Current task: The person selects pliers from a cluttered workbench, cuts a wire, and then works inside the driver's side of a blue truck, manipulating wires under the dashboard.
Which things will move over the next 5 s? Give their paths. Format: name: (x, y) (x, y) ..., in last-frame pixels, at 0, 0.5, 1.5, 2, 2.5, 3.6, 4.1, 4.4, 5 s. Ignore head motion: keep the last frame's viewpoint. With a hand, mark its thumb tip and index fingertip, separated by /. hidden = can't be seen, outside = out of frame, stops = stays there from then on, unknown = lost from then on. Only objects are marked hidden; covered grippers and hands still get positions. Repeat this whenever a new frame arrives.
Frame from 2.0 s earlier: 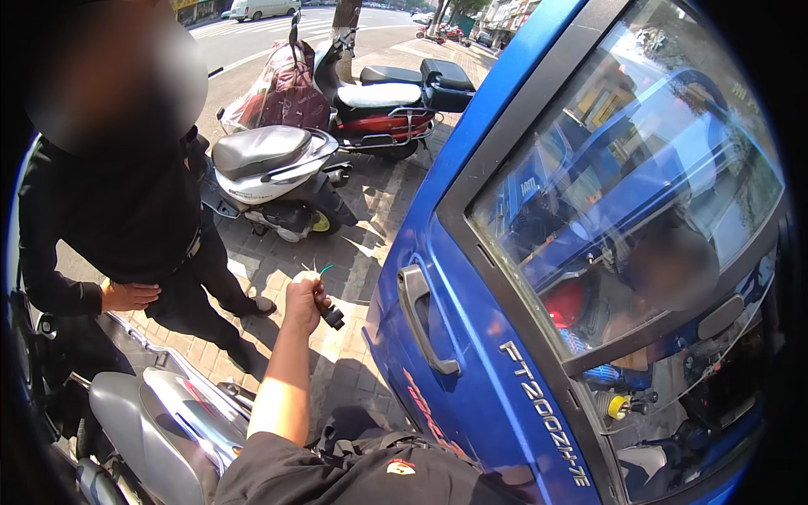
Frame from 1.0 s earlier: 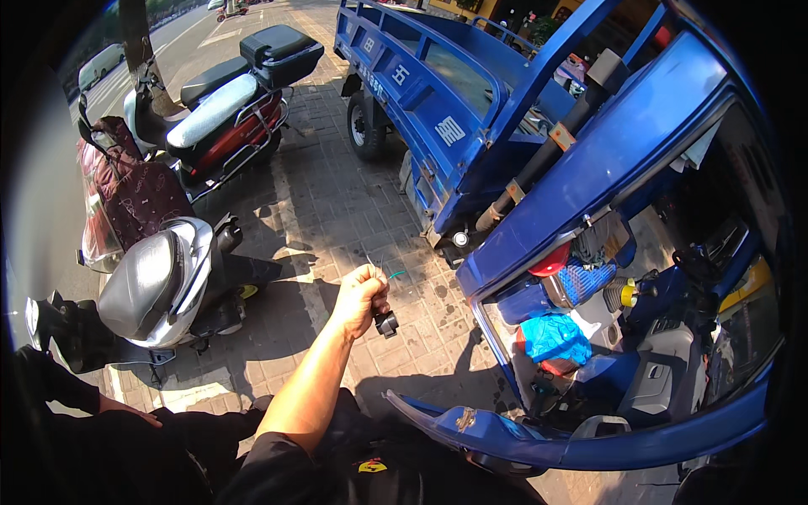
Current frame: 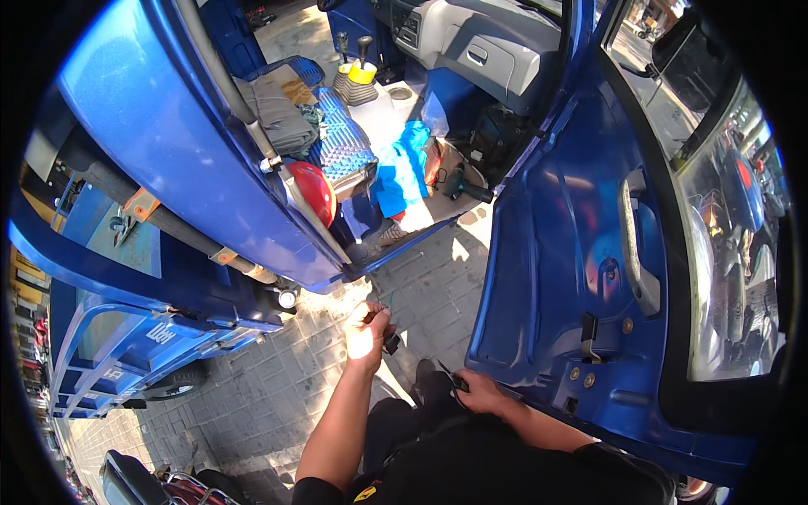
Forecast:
small black switch with wire leads: (391, 341) (416, 246) (459, 147) (474, 139) (474, 143) (493, 120) (489, 122) hidden hidden
black-handled scissors: (454, 379) (474, 319) (431, 207) (431, 195) stops
left hand: (385, 311)/(382, 313) (425, 220)/(424, 216) (461, 124)/(461, 125) (483, 120)/(481, 120) (483, 124)/(488, 121) (502, 105)/(501, 103) (500, 102)/(501, 101) (512, 104)/(515, 100) (524, 98)/(527, 94)
right hand: (453, 391)/(456, 376) (462, 325)/(475, 319) (426, 209)/(430, 208) (482, 143)/(488, 135) (492, 126)/(494, 127) (508, 112)/(509, 113) (503, 99)/(504, 98) (520, 108)/(519, 108) (531, 107)/(537, 106)

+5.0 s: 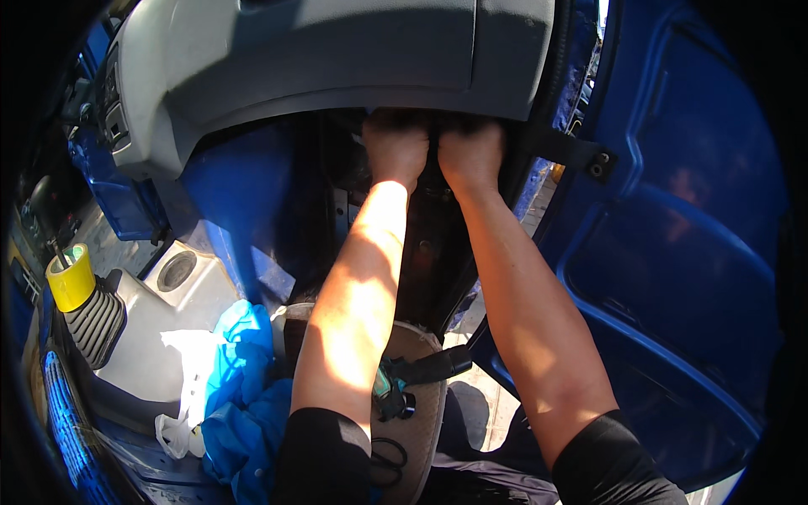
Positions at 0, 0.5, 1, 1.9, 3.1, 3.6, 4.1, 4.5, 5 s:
left hand: (421, 107)/(417, 101) (425, 109)/(420, 99) (423, 112)/(418, 104) (426, 116)/(420, 102) (425, 129)/(421, 116) (430, 111)/(418, 104) (433, 113)/(433, 104) (436, 109)/(427, 94) (424, 91)/(419, 69)
right hand: (450, 116)/(453, 112) (450, 118)/(455, 117) (446, 120)/(453, 118) (435, 132)/(432, 132) (433, 135)/(427, 130) (438, 130)/(442, 127) (445, 111)/(450, 97) stops

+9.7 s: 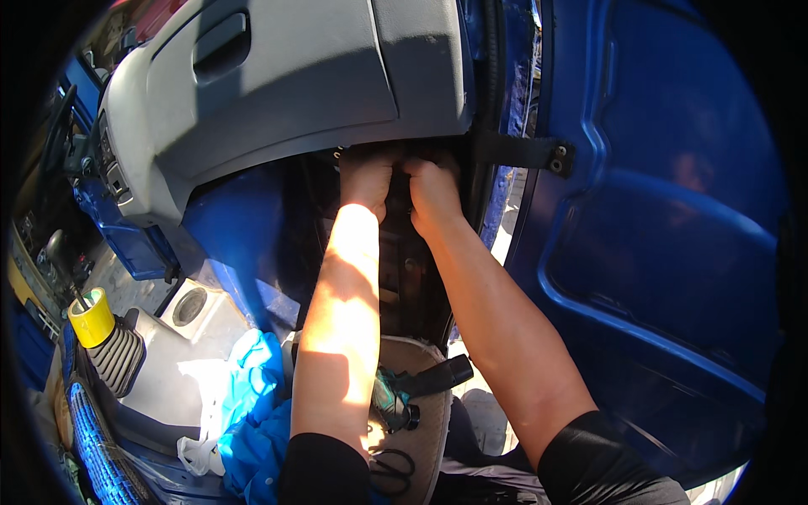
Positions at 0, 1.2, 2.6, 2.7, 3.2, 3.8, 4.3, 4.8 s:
left hand: (405, 144)/(396, 130) (400, 145)/(396, 137) (349, 177)/(345, 157) (341, 170)/(337, 153) (345, 165)/(328, 146) (345, 154)/(339, 139) (373, 167)/(377, 162) (381, 153)/(384, 151)
right hand: (399, 160)/(404, 146) (412, 148)/(411, 149) (388, 144)/(394, 134) (388, 142)/(393, 132) (385, 129)/(387, 118) (410, 145)/(409, 134) (405, 156)/(402, 152) (395, 164)/(397, 152)

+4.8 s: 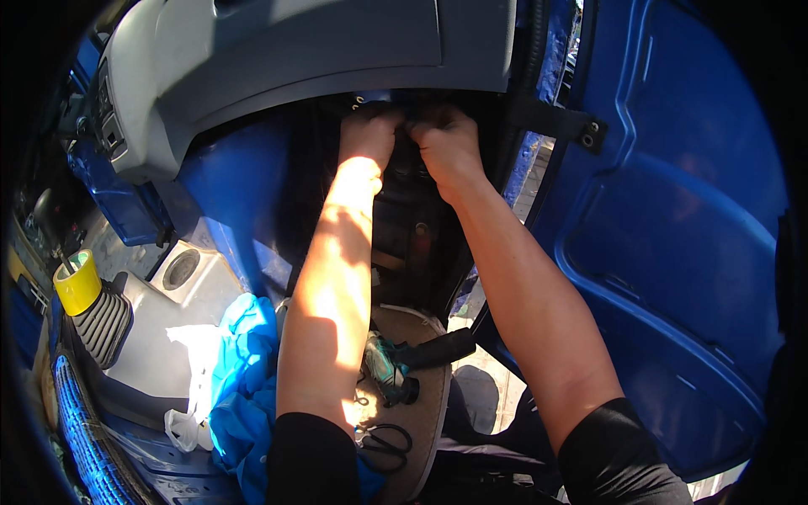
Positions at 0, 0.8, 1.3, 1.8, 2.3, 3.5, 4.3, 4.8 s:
small black switch with wire leads: (430, 151) (434, 128) (414, 140) (400, 147) (420, 164) (449, 208) (463, 229) (463, 232)
left hand: (398, 112)/(400, 112) (414, 102)/(415, 102) (405, 104)/(411, 102) (371, 84)/(377, 83) (377, 78)/(382, 86) (399, 66)/(402, 75) (410, 68)/(384, 68) (401, 70)/(379, 62)
right hand: (412, 125)/(414, 113) (435, 125)/(440, 108) (422, 126)/(422, 111) (405, 136)/(398, 133) (414, 172)/(433, 145) (433, 230)/(455, 190) (449, 248)/(465, 208) (454, 252)/(467, 213)

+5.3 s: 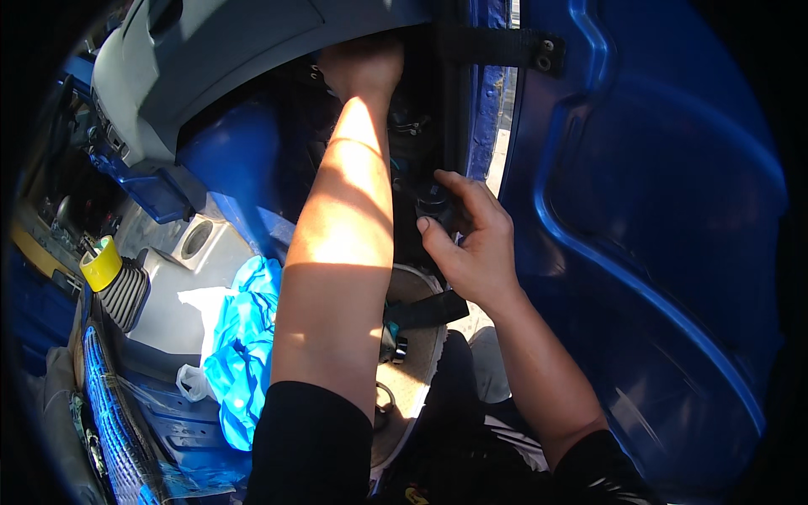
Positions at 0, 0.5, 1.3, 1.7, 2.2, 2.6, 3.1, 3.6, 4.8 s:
small black switch with wire leads: (434, 202) (444, 208) (439, 224) (441, 225) (421, 183) (353, 124) (353, 92) (344, 92) (341, 91)
left hand: (384, 31)/(359, 28) (380, 33)/(351, 30) (342, 16)/(322, 29) (352, 21)/(330, 30) (321, 77)/(323, 71) (314, 78)/(314, 67) (331, 86)/(331, 66) (334, 89)/(335, 73) (327, 84)/(326, 68)
right hand: (424, 222)/(439, 177) (438, 232)/(449, 187) (432, 246)/(443, 202) (434, 245)/(444, 200) (415, 206)/(430, 162) (352, 139)/(362, 106) (334, 103)/(362, 75) (337, 105)/(352, 72) (343, 103)/(342, 71)

